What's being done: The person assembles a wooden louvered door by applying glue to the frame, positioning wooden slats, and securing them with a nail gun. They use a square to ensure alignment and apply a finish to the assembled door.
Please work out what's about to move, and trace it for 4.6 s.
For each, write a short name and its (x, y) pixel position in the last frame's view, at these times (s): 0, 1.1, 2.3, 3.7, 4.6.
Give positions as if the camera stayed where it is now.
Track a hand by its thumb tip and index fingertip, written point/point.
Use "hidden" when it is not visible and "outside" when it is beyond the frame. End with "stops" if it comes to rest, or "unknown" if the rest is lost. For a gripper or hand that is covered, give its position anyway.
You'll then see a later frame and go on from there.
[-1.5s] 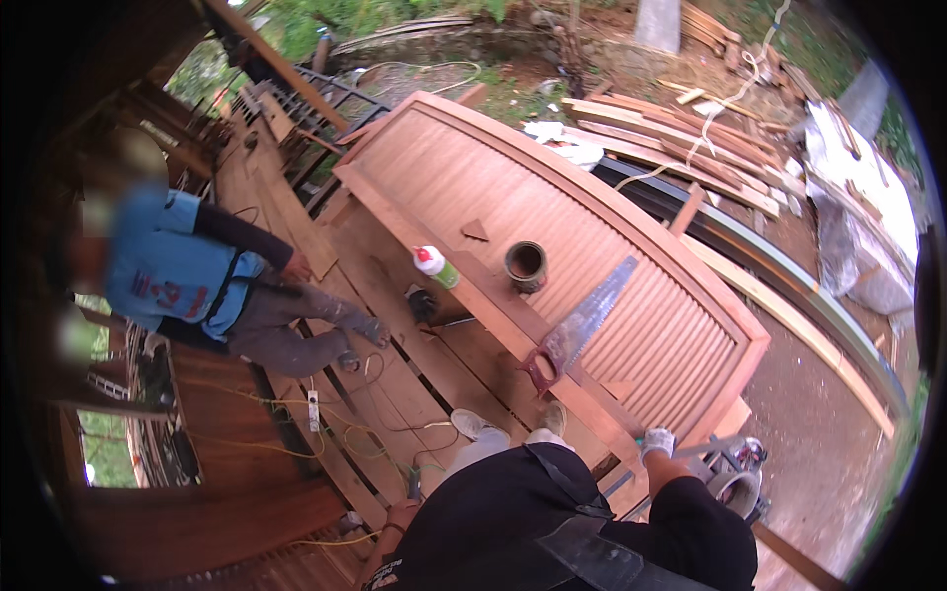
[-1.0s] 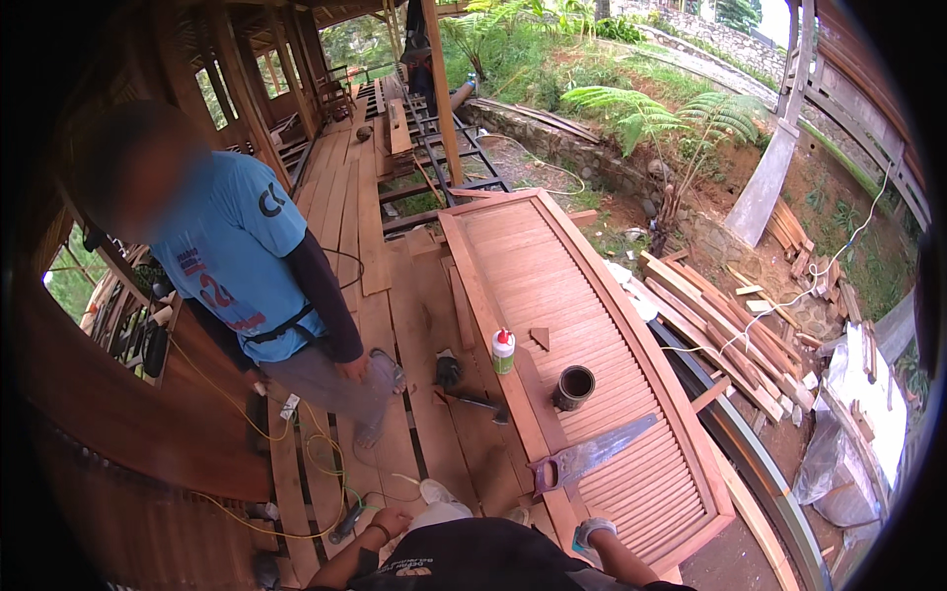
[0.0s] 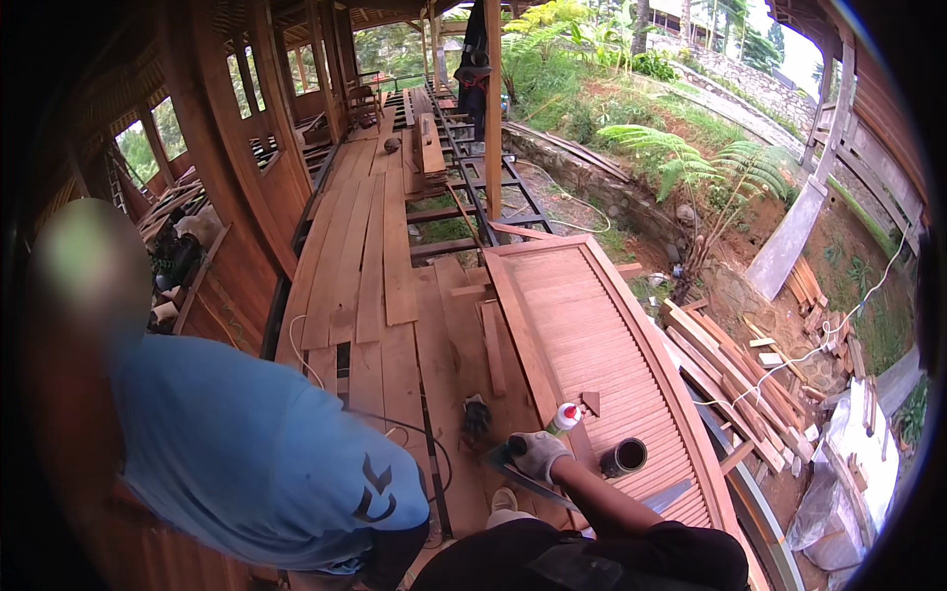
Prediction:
steel try square with teal handle: (525, 480) (435, 338) (433, 265) (526, 270) (526, 275)
left hand: (376, 547)/(375, 546) (388, 505)/(386, 504) (419, 284)/(419, 290) unknown
right hand: (510, 456)/(511, 449) (445, 359)/(439, 351) (422, 284)/(423, 287) (505, 277)/(512, 277) (507, 278)/(517, 283)

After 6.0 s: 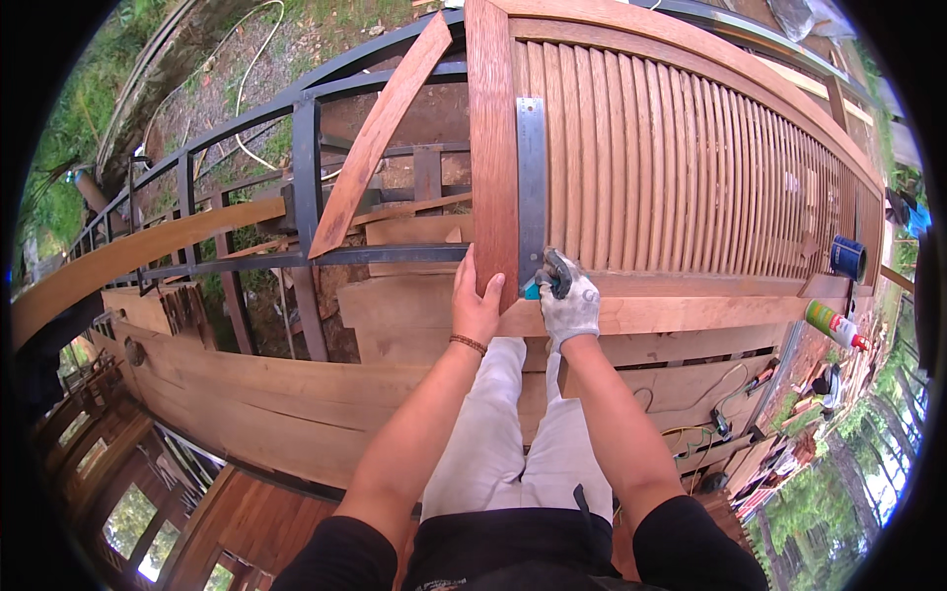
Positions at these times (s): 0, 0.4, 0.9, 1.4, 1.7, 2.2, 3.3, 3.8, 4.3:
steel try square with teal handle: (531, 210) (532, 203) (534, 198) (531, 198) (530, 195) (531, 197) (528, 193) (562, 160) (537, 164)
left hand: (501, 273)/(472, 243) (501, 268)/(473, 238) (497, 240)/(465, 210) (519, 224)/(461, 186) (518, 224)/(461, 187) (513, 221)/(463, 189) stops
right hand: (547, 280)/(550, 253) (542, 273)/(549, 248) (546, 269)/(551, 244) (541, 267)/(548, 246) (540, 268)/(547, 247) (542, 272)/(548, 248) (534, 251)/(551, 230) (564, 224)/(574, 212) (545, 226)/(556, 213)

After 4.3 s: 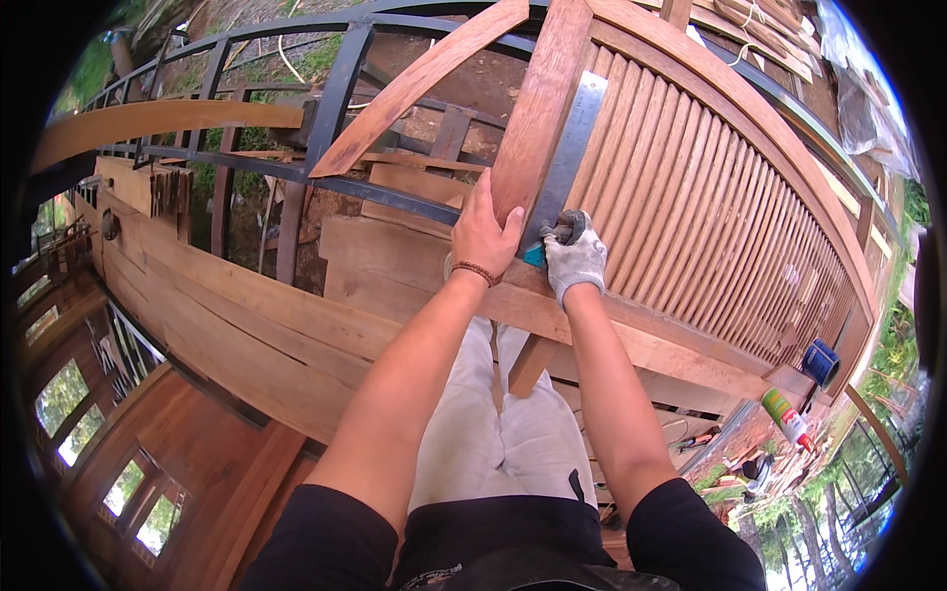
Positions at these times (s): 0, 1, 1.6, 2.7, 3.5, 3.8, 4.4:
steel try square with teal handle: (562, 168) (558, 176) (566, 179) (553, 178) (552, 181) (551, 180) (595, 208)
right hand: (548, 229)/(562, 221) (542, 270)/(562, 231) (562, 263)/(574, 233) (554, 271)/(570, 239) (554, 266)/(557, 249) (550, 265)/(554, 249) (557, 280)/(560, 266)

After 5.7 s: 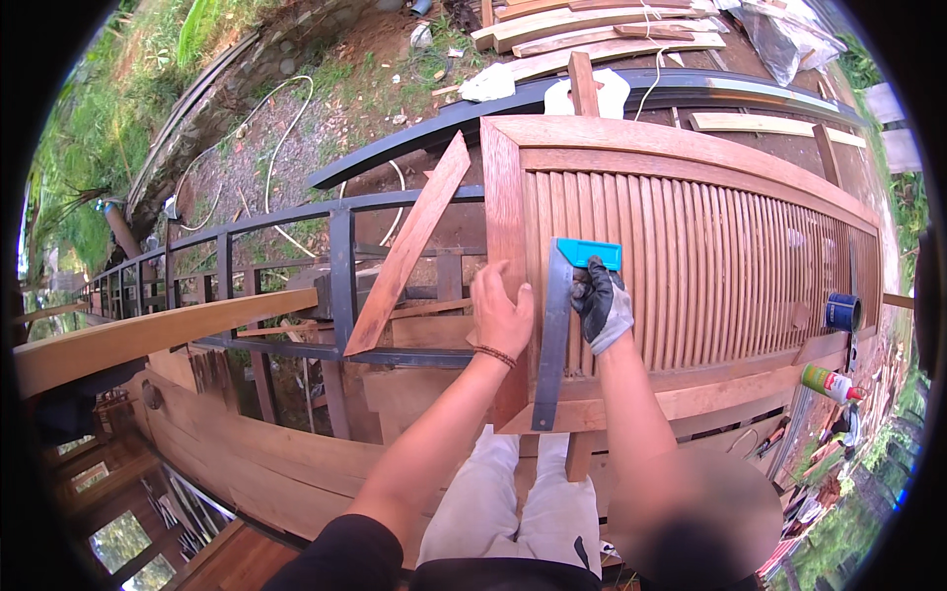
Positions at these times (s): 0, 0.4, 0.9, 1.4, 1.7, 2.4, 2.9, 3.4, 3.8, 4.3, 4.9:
steel try square with teal handle: (558, 307) (544, 237) (536, 226) (532, 224) (534, 223) (534, 221) (533, 223) (533, 224) (536, 223) (535, 226) (540, 237)
left hand: (522, 285)/(506, 269) (510, 275)/(482, 262) (510, 279)/(482, 265) (510, 282)/(481, 267) (511, 281)/(480, 263) (507, 277)/(480, 261) (507, 279)/(480, 262) (508, 279)/(480, 257) (511, 274)/(485, 251) (510, 275)/(480, 250) (515, 294)/(484, 267)
right hand: (594, 256)/(585, 263) (568, 179)/(566, 183) (555, 164)/(553, 173) (547, 221)/(551, 219) (545, 219)/(542, 216) (542, 213)/(540, 206) (548, 178)/(541, 177) (550, 178)/(541, 177) (545, 166)/(544, 177) (544, 165)/(544, 174) (549, 163)/(554, 173)

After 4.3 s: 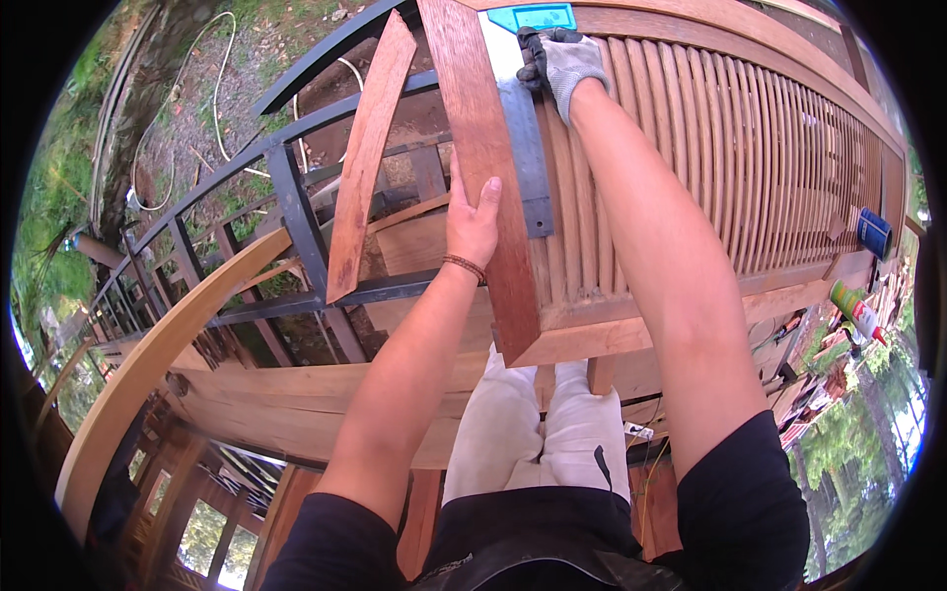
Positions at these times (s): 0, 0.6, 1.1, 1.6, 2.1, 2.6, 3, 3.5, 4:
steel try square with teal handle: (521, 112) (529, 125) (522, 111) (577, 155) (638, 202) stops
left hand: (497, 178)/(453, 149) (507, 201)/(463, 168) (515, 241)/(469, 211) (485, 228)/(458, 208) (471, 213)/(450, 199) (491, 274)/(474, 252) (525, 391)/(502, 369) (537, 443)/(519, 416) (518, 429)/(508, 407)
right hand: (521, 31)/(524, 42) (529, 27)/(538, 39) (524, 34)/(523, 45) (573, 115)/(587, 106) (615, 384)/(619, 378) (603, 444)/(601, 444) (635, 445)/(635, 438) (595, 442)/(617, 413) (592, 458)/(620, 441)

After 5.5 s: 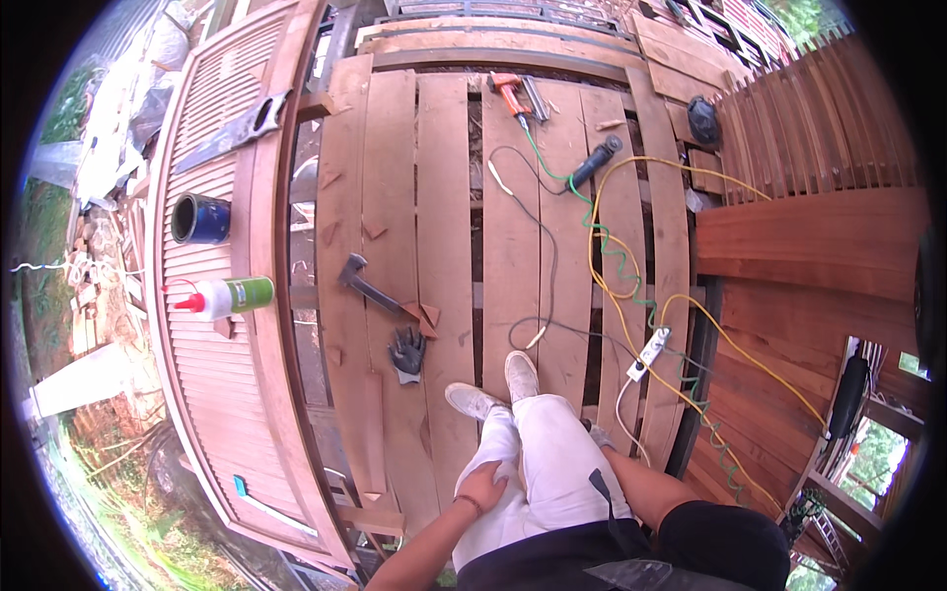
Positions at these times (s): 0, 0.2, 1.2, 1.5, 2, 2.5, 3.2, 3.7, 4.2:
orange pneumatic nail gun: (516, 96) (516, 96) (524, 96) (535, 137) (520, 186) (329, 464) (259, 535) (256, 540) (240, 521)
left hand: (509, 474)/(503, 456) (512, 435)/(504, 415) (583, 234)/(586, 218) (589, 236)/(586, 216) (477, 493)/(468, 491) (514, 515)/(514, 506) (456, 553)/(460, 550) (300, 517)/(304, 525) (307, 517)/(311, 524)
right hand: (574, 425)/(576, 424) (573, 410)/(577, 410) (522, 120)/(530, 108) (545, 163)/(549, 158) (520, 226)/(507, 196) (344, 459)/(341, 449) (271, 529)/(274, 522) (263, 536)/(262, 532) (250, 519)/(250, 517)

